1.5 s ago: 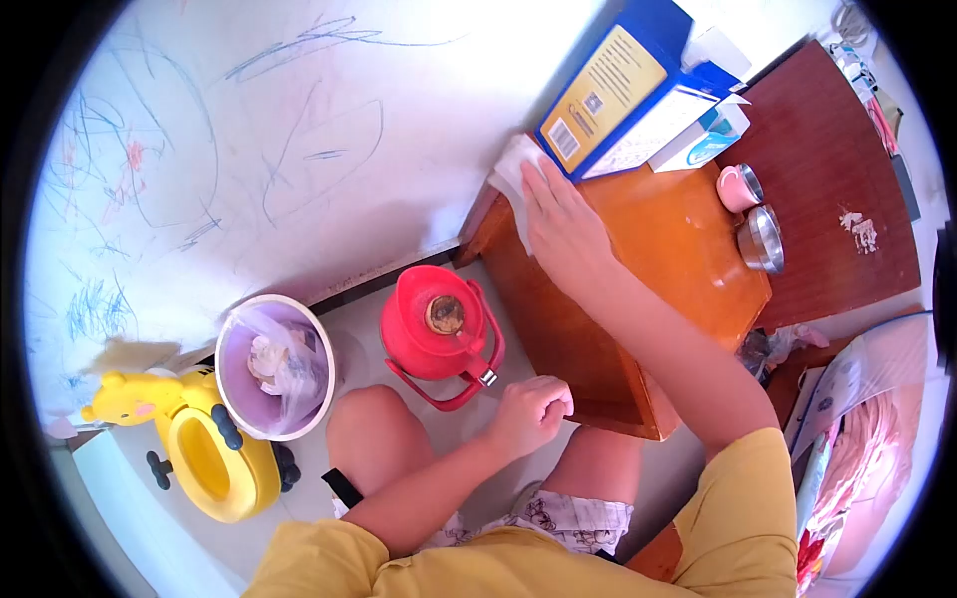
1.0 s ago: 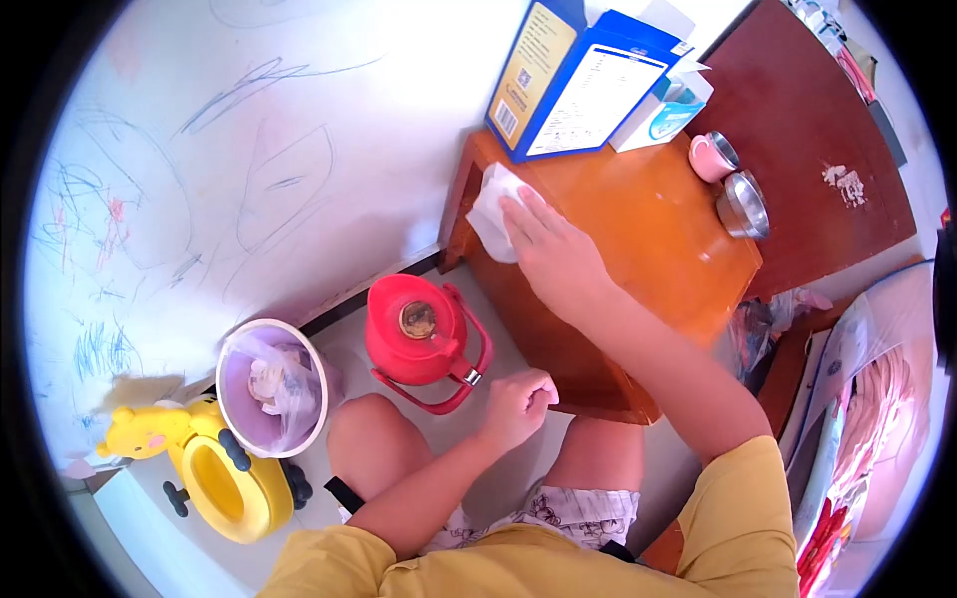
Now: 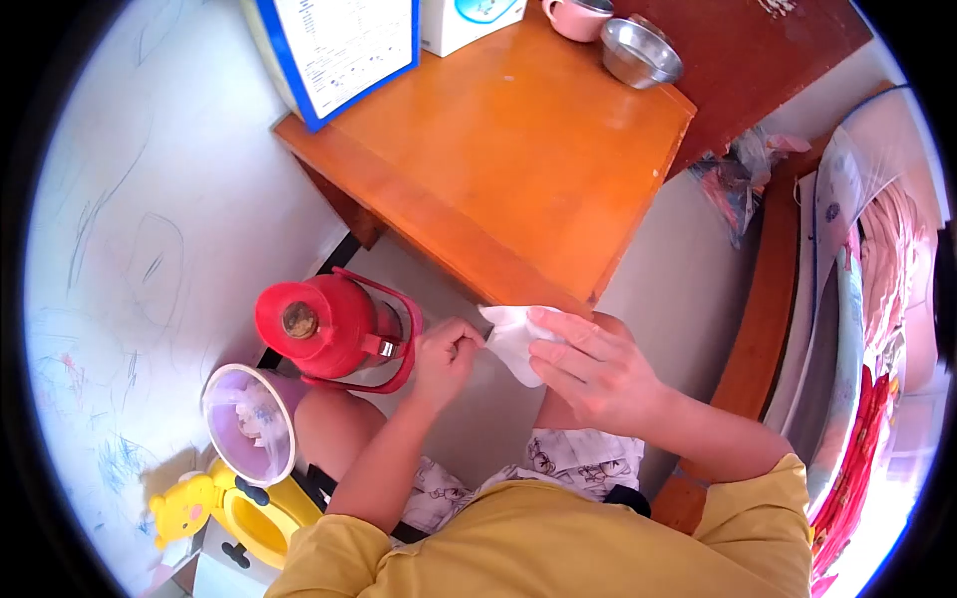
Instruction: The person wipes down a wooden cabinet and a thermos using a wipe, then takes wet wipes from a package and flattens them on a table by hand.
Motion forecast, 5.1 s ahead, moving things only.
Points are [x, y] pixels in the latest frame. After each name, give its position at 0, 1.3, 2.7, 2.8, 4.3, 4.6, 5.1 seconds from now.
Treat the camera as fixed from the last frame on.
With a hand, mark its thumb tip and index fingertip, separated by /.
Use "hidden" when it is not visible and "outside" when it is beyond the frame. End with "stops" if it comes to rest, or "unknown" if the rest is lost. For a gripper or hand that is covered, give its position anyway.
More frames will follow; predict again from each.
white wet wipe: [517, 342] [622, 315] [626, 260] [610, 287] [674, 179] [678, 163] [690, 137]
left hand: [463, 339]/[474, 342] [582, 322]/[600, 335] [595, 288]/[609, 299] [597, 290]/[611, 300] [678, 239]/[688, 253] [684, 207]/[690, 219] [676, 200]/[685, 215]
right hand: [558, 374]/[545, 366] [643, 302]/[641, 304] [603, 294]/[641, 242] [590, 317]/[623, 268] [653, 206]/[690, 167] [660, 179]/[692, 153] [675, 156]/[703, 132]

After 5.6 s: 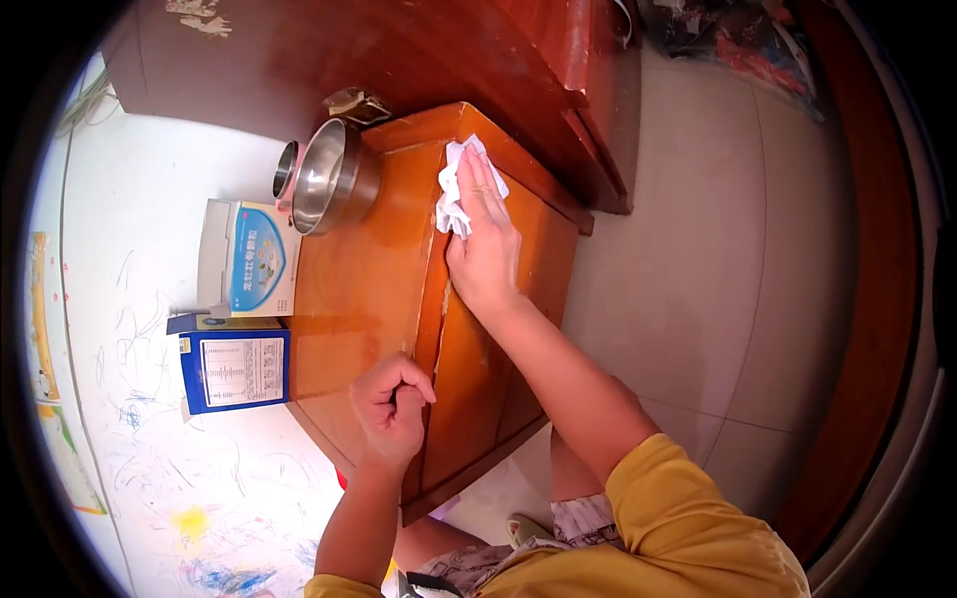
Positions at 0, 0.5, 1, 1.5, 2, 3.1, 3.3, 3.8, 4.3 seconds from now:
white wet wipe: [461, 184] [463, 134] [526, 174] [518, 159] [511, 153] [512, 295] [511, 309] [484, 309] [477, 253]
left hand: [405, 386]/[423, 397] [400, 387]/[416, 398] [402, 390]/[409, 402] [555, 263]/[554, 195] [545, 239]/[541, 176] [570, 404]/[566, 345] [562, 399]/[557, 343] [565, 385]/[549, 335] [531, 355]/[519, 319]
right hand: [472, 218]/[464, 150] [476, 165]/[456, 110] [515, 207]/[526, 164] [495, 193]/[510, 150] [480, 193]/[498, 146] [499, 312]/[510, 272] [496, 345]/[512, 298] [461, 333]/[482, 295] [457, 289]/[469, 238]

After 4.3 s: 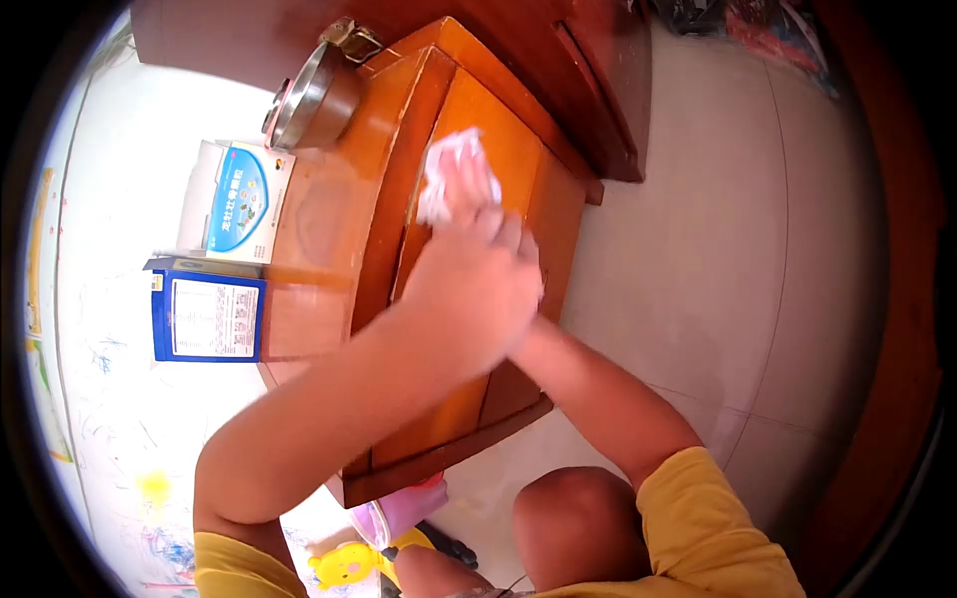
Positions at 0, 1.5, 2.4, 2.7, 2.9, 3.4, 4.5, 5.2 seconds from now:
white wet wipe: [456, 173] [417, 338] [457, 414] [466, 405] [478, 375] [540, 323] [548, 420] [532, 409]
left hand: [515, 296]/[502, 249] [503, 431]/[495, 400] [541, 480]/[546, 466] [543, 461]/[550, 446] [549, 434]/[555, 420] [544, 442]/[555, 425] [531, 438]/[530, 431] [534, 438]/[527, 418]
right hand: [431, 214]/[448, 155] [409, 368]/[398, 330] [468, 443]/[445, 424] [476, 433]/[448, 417] [484, 405]/[462, 385] [555, 336]/[546, 303] [565, 420]/[565, 401] [535, 417]/[531, 405]

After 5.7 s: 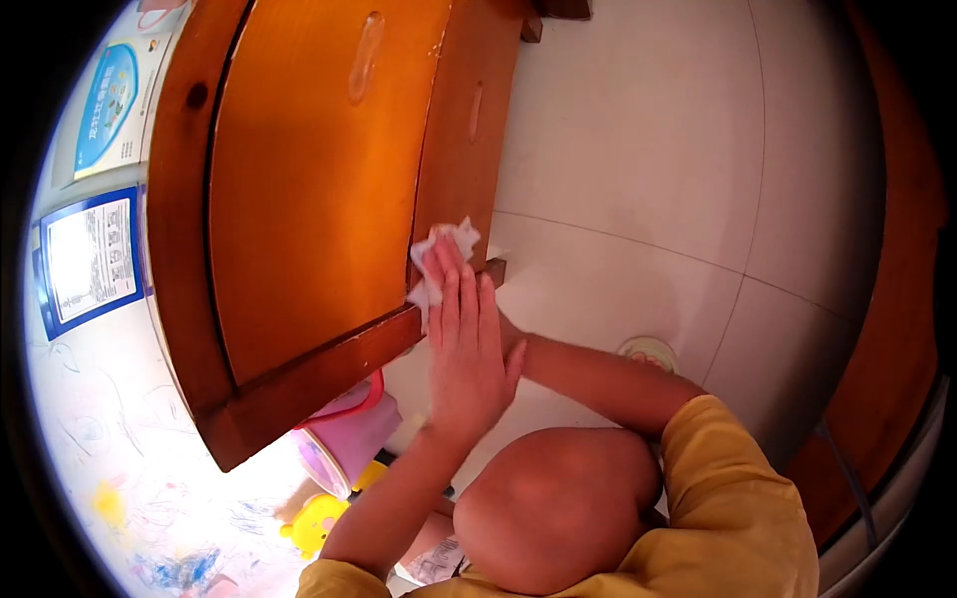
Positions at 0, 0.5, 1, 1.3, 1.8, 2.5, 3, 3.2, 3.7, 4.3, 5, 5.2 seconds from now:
white wet wipe: [441, 260] [431, 283] [452, 236] [465, 165] [474, 230] [484, 234] [482, 234] [491, 142] [503, 195] [507, 138] [478, 105] [496, 19]
left hand: [516, 345]/[487, 279] [528, 357]/[518, 307] [523, 319]/[520, 288] [528, 280]/[533, 259] [543, 320]/[543, 307] [548, 315]/[551, 303] [554, 314]/[557, 303] [556, 239]/[558, 228] [564, 279]/[563, 268] [562, 227]/[560, 216] [579, 196]/[579, 179] [577, 131]/[577, 117]
right hand: [443, 292]/[441, 247] [424, 294]/[421, 253] [443, 279]/[442, 243] [467, 211]/[452, 185] [464, 269]/[460, 243] [469, 257]/[462, 231] [465, 256]/[468, 224] [479, 161]/[483, 133] [484, 216]/[491, 181] [488, 160]/[499, 126] [459, 123]/[461, 100] [477, 47]/[482, 17]

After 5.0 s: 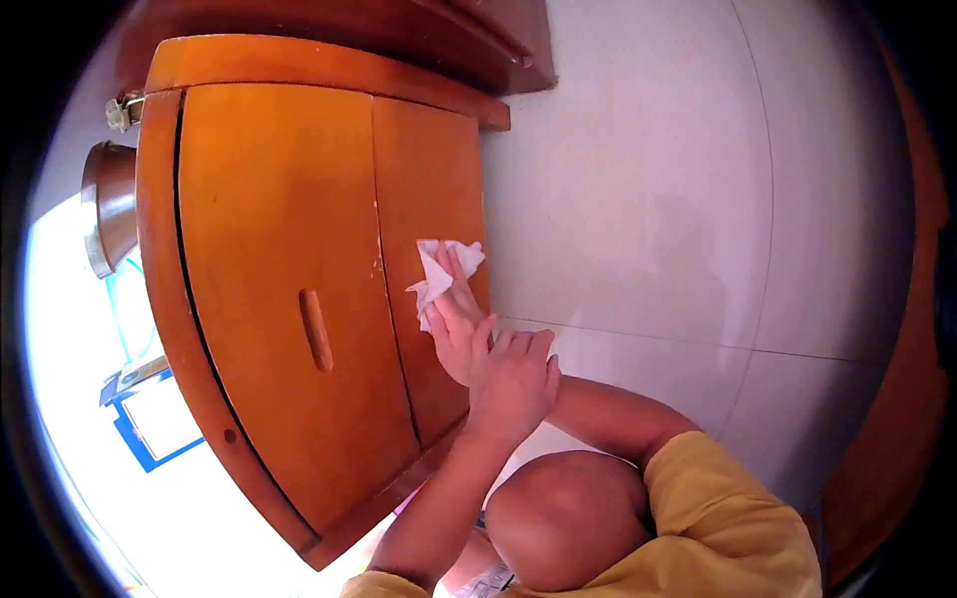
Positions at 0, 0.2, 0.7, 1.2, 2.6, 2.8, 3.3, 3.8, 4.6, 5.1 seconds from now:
white wet wipe: [443, 274] [427, 187] [411, 213] [402, 260] [452, 141] [461, 199] [467, 154] [463, 159] [406, 467] [364, 568]
left hand: [547, 354]/[547, 335] [535, 296]/[535, 277] [523, 282]/[529, 265] [521, 320]/[531, 303] [537, 226]/[537, 214] [544, 275]/[545, 263] [536, 250]/[535, 240] [537, 252]/[535, 241] [431, 521]/[430, 514] [381, 583]/[363, 565]
right hand: [428, 302]/[426, 272] [417, 230]/[412, 192] [399, 259]/[396, 211] [379, 306]/[373, 254] [427, 160]/[434, 129] [433, 228]/[440, 195] [440, 170]/[450, 149] [441, 183]/[451, 157] [397, 449]/[371, 441] [351, 564]/[356, 551]

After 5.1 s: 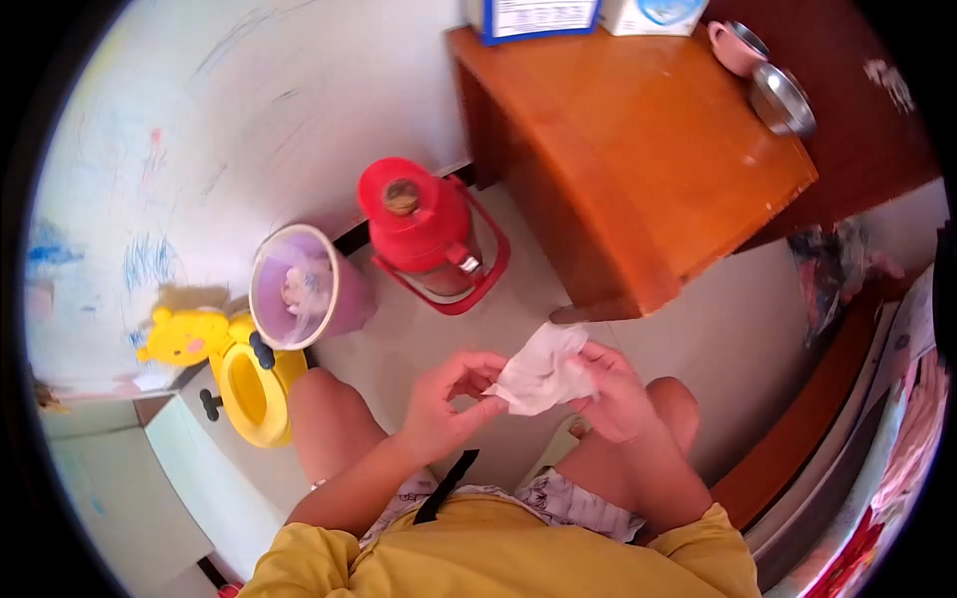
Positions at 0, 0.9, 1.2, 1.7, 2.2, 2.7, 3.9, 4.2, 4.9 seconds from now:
white wet wipe: [544, 369] [494, 296] [505, 235] [493, 254] [435, 255] [423, 269] [404, 322] [418, 267] [474, 335]
red thermos with cork stopper: [423, 227] [413, 222] [417, 224] [397, 252] [384, 301] [378, 298] [385, 297] [377, 289] [387, 299]
left hand: [504, 402]/[503, 362] [437, 224]/[357, 205] [451, 270]/[440, 269] [406, 290]/[416, 296] [379, 346]/[385, 349] [366, 342]/[332, 284] [385, 324]/[332, 270] [388, 311]/[337, 266] [384, 311]/[340, 264]
right hand: [578, 357]/[547, 343] [513, 304]/[500, 283] [522, 239]/[516, 226] [507, 254]/[500, 241] [444, 264]/[447, 244] [436, 271]/[431, 245] [391, 345]/[402, 314] [413, 283]/[423, 253] [477, 349]/[474, 326]

